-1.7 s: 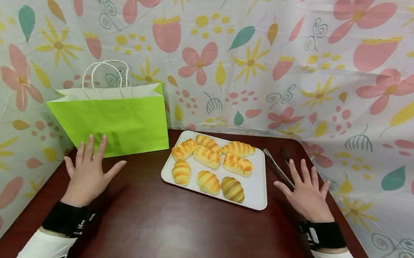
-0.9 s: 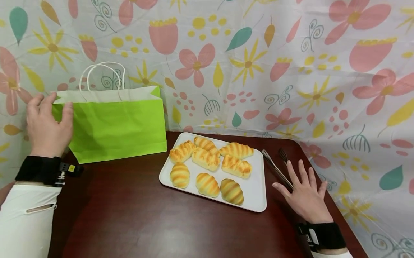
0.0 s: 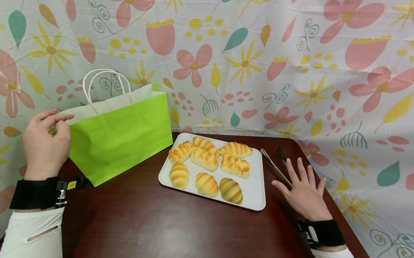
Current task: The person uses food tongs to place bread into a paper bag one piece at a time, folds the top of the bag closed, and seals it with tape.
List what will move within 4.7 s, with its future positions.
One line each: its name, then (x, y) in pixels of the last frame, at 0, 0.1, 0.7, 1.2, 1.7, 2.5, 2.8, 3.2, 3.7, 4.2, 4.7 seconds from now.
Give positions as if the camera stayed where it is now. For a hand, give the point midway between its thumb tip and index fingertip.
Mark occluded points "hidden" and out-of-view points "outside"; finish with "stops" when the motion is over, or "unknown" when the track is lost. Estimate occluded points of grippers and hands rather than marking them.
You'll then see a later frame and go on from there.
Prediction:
metal food tongs: (279, 168) (279, 168) (279, 168) (279, 168) (279, 168) (283, 169) (284, 169) (286, 168) (286, 164) (271, 164) (264, 171)

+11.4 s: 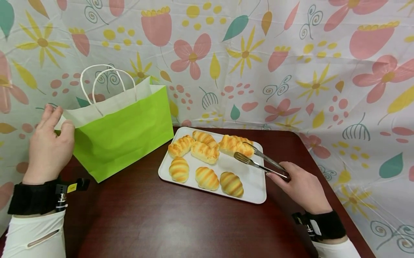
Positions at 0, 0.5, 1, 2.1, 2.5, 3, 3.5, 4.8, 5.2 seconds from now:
metal food tongs: (263, 161) (266, 159) (266, 155) (260, 149) (257, 146) (252, 143) (247, 140) (227, 121) (222, 114)
rectangular bread with golden ridged top: (236, 148) (238, 143) (238, 140) (233, 134) (229, 131) (224, 129) (220, 125) (199, 110) (192, 104)
right hand: (280, 174) (283, 171) (282, 167) (278, 159) (275, 156) (271, 154) (266, 151) (249, 133) (246, 125)

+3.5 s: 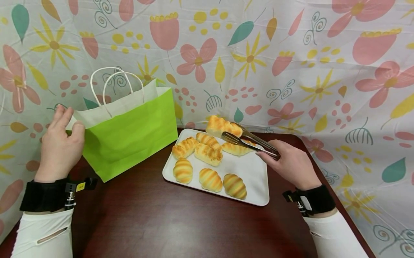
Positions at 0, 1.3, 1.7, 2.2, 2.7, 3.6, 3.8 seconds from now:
metal food tongs: (251, 142) (232, 124) (226, 117) (216, 106) (206, 89) (184, 74) hidden
rectangular bread with golden ridged top: (224, 128) (204, 112) (198, 107) (187, 98) (175, 85) (156, 83) hidden
right hand: (270, 153) (253, 136) (251, 128) (242, 117) (233, 100) (211, 71) unknown

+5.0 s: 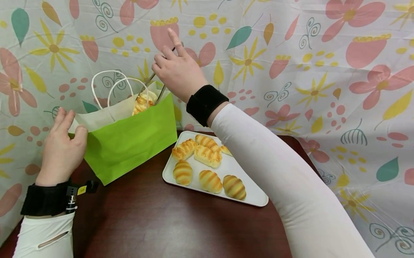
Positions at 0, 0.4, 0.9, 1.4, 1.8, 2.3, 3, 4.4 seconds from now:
metal food tongs: (157, 86) (156, 92) (148, 101) (148, 107) (148, 108) (150, 111) (151, 111) (185, 90)
right hand: (173, 63) (173, 72) (167, 83) (168, 92) (170, 95) (172, 97) (175, 95) (208, 90)

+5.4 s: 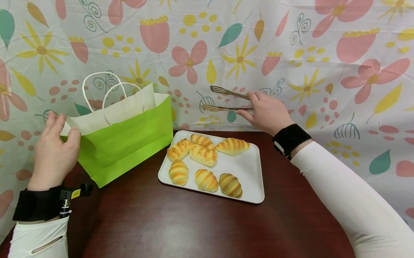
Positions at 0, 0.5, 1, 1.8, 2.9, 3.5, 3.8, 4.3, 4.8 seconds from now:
metal food tongs: (230, 101) (252, 109) (257, 124) (255, 139) (255, 144) (255, 145) (256, 147) stops
right hand: (250, 104) (270, 117) (276, 129) (272, 141) (272, 147) (273, 150) stops

